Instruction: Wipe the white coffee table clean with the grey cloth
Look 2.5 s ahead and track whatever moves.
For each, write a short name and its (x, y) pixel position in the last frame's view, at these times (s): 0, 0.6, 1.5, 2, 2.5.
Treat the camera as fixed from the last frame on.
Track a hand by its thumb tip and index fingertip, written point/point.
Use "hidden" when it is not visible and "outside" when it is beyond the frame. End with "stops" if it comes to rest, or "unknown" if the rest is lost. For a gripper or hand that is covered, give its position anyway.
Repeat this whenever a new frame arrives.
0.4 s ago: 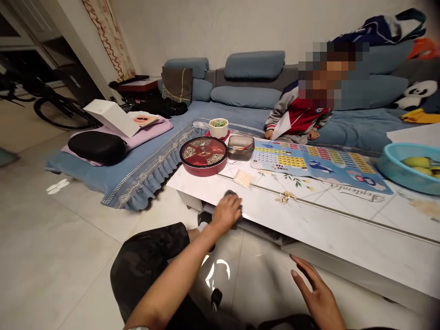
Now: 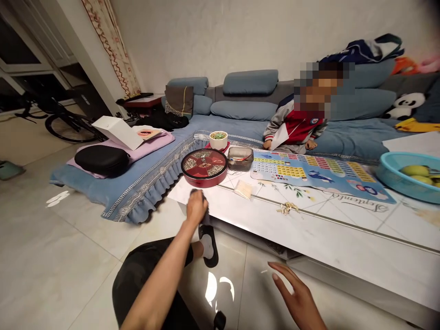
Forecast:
grey cloth: (199, 204) (198, 205) (235, 206) (239, 210) (230, 220)
clear packet of toothpicks: (243, 190) (240, 191) (260, 221) stops
left hand: (204, 200)/(204, 193) (200, 198)/(202, 194) (239, 194)/(244, 191) (243, 205)/(247, 200) (232, 213)/(235, 207)
right hand: (275, 271)/(270, 262) (241, 193)/(247, 187) (260, 216)/(265, 217) (261, 214)/(266, 212) (261, 215)/(266, 213)

